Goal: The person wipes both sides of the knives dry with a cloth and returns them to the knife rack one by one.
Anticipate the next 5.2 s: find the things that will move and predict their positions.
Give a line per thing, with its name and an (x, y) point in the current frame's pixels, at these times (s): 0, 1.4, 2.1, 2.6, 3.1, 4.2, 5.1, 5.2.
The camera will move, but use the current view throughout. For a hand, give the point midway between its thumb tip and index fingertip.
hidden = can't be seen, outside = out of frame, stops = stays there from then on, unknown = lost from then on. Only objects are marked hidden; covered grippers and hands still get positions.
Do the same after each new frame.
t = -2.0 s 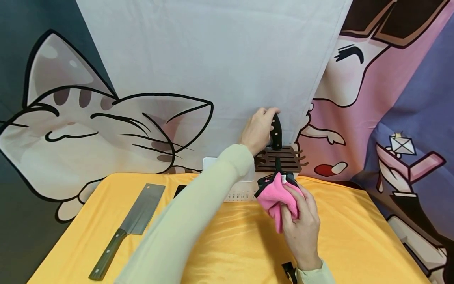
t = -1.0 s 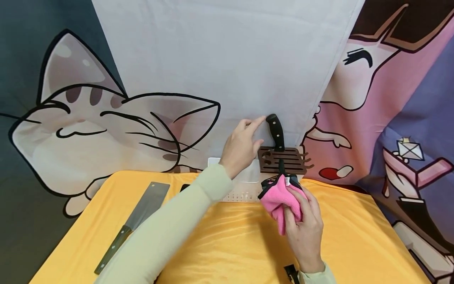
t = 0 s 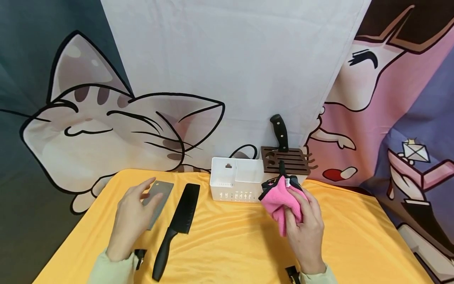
steel cleaver with olive-green handle: (154, 207) (144, 216) (143, 216) (143, 213) (143, 209) (154, 197) (186, 186) (191, 185)
left hand: (156, 184) (117, 249) (118, 249) unknown
right hand: (289, 198) (289, 197) (290, 197) (290, 197) (290, 197) (289, 197) (282, 202) (281, 203)

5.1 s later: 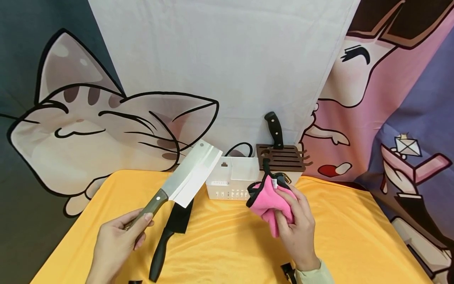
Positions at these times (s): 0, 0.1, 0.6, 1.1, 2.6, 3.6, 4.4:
pink cloth with black trim: (270, 201) (268, 202) (256, 210) (245, 221) (237, 223) (269, 203) (261, 207)
steel cleaver with olive-green handle: (179, 186) (185, 186) (202, 189) (213, 194) (230, 208) (232, 210) (225, 202)
left hand: (148, 213) (154, 213) (173, 211) (179, 216) (200, 227) (197, 226) (190, 220)
right hand: (278, 199) (276, 201) (263, 208) (247, 222) (237, 227) (276, 200) (268, 208)

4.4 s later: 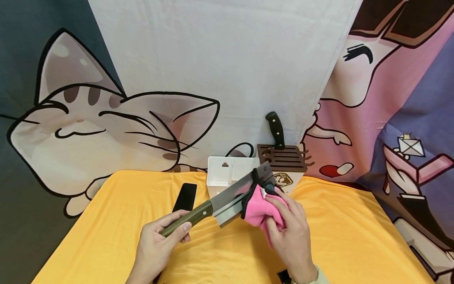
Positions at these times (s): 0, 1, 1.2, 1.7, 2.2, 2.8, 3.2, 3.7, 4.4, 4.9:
pink cloth with black trim: (262, 207) (242, 224) (239, 227) (239, 226) (253, 216) (266, 210) (276, 206) (283, 203) stops
steel cleaver with olive-green handle: (226, 203) (230, 201) (232, 200) (235, 205) (240, 212) (237, 213) (238, 214) (236, 212) (230, 205) (227, 201)
left hand: (190, 221) (195, 222) (196, 222) (200, 225) (203, 229) (204, 229) (203, 229) (199, 226) (191, 217) (191, 215)
right hand: (270, 209) (246, 228) (244, 231) (245, 228) (257, 214) (272, 204) (282, 199) (291, 196) stops

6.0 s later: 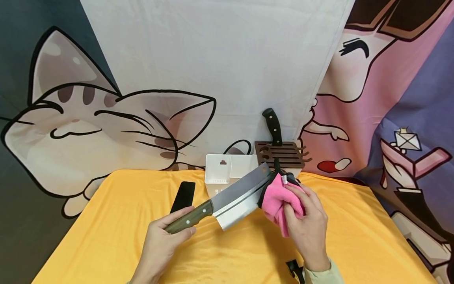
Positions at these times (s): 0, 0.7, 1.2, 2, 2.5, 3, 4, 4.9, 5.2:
pink cloth with black trim: (281, 200) (285, 198) (286, 198) (284, 198) (286, 197) (294, 195) (281, 201) (274, 202) (270, 204)
steel cleaver with olive-green handle: (227, 203) (226, 202) (226, 201) (228, 201) (229, 201) (230, 199) (236, 203) stops
left hand: (193, 221) (192, 218) (193, 219) (194, 222) (193, 219) (192, 219) (200, 227) (209, 230) (210, 231)
right hand: (288, 194) (293, 192) (294, 193) (292, 193) (293, 193) (304, 193) (290, 198) (282, 201) (276, 203)

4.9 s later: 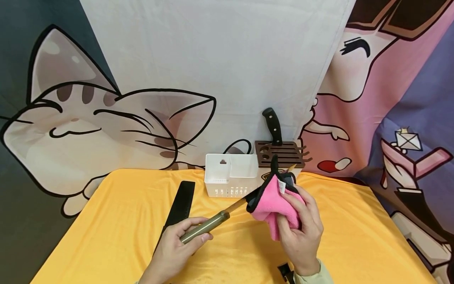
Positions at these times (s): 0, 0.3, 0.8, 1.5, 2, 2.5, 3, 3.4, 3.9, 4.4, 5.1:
pink cloth with black trim: (274, 202) (270, 204) (255, 213) (237, 223) (245, 215) (257, 208) (273, 200) (282, 196) (278, 199) (262, 206) (243, 218)
steel cleaver with olive-green handle: (240, 203) (238, 201) (235, 198) (246, 194) (244, 192) (234, 205) (242, 204) (243, 202) (239, 199) (237, 198) (243, 192)
right hand: (282, 201) (276, 204) (260, 217) (238, 230) (247, 218) (261, 206) (279, 197) (289, 192) (285, 195) (268, 206) (246, 223)

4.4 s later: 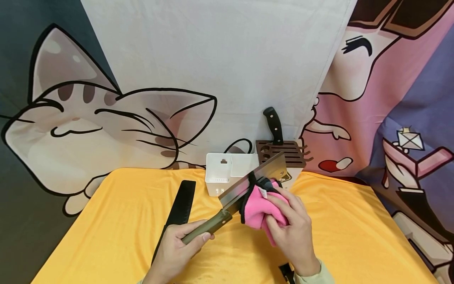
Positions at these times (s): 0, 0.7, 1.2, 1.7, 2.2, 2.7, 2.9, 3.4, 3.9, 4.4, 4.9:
pink cloth with black trim: (262, 206) (244, 218) (248, 217) (260, 211) (274, 204) (286, 199) (290, 197) (289, 195) (283, 197) (269, 203) (252, 212)
steel cleaver with olive-green handle: (238, 197) (243, 192) (246, 206) (237, 213) (243, 211) (247, 210) (247, 210) (246, 207) (242, 203) (239, 198) (233, 195)
left hand: (210, 234) (216, 233) (217, 236) (217, 239) (218, 239) (216, 239) (216, 239) (214, 237) (212, 236) (212, 235) (211, 232)
right hand: (269, 206) (246, 222) (250, 218) (264, 207) (281, 200) (294, 192) (299, 191) (297, 190) (291, 192) (272, 201) (255, 211)

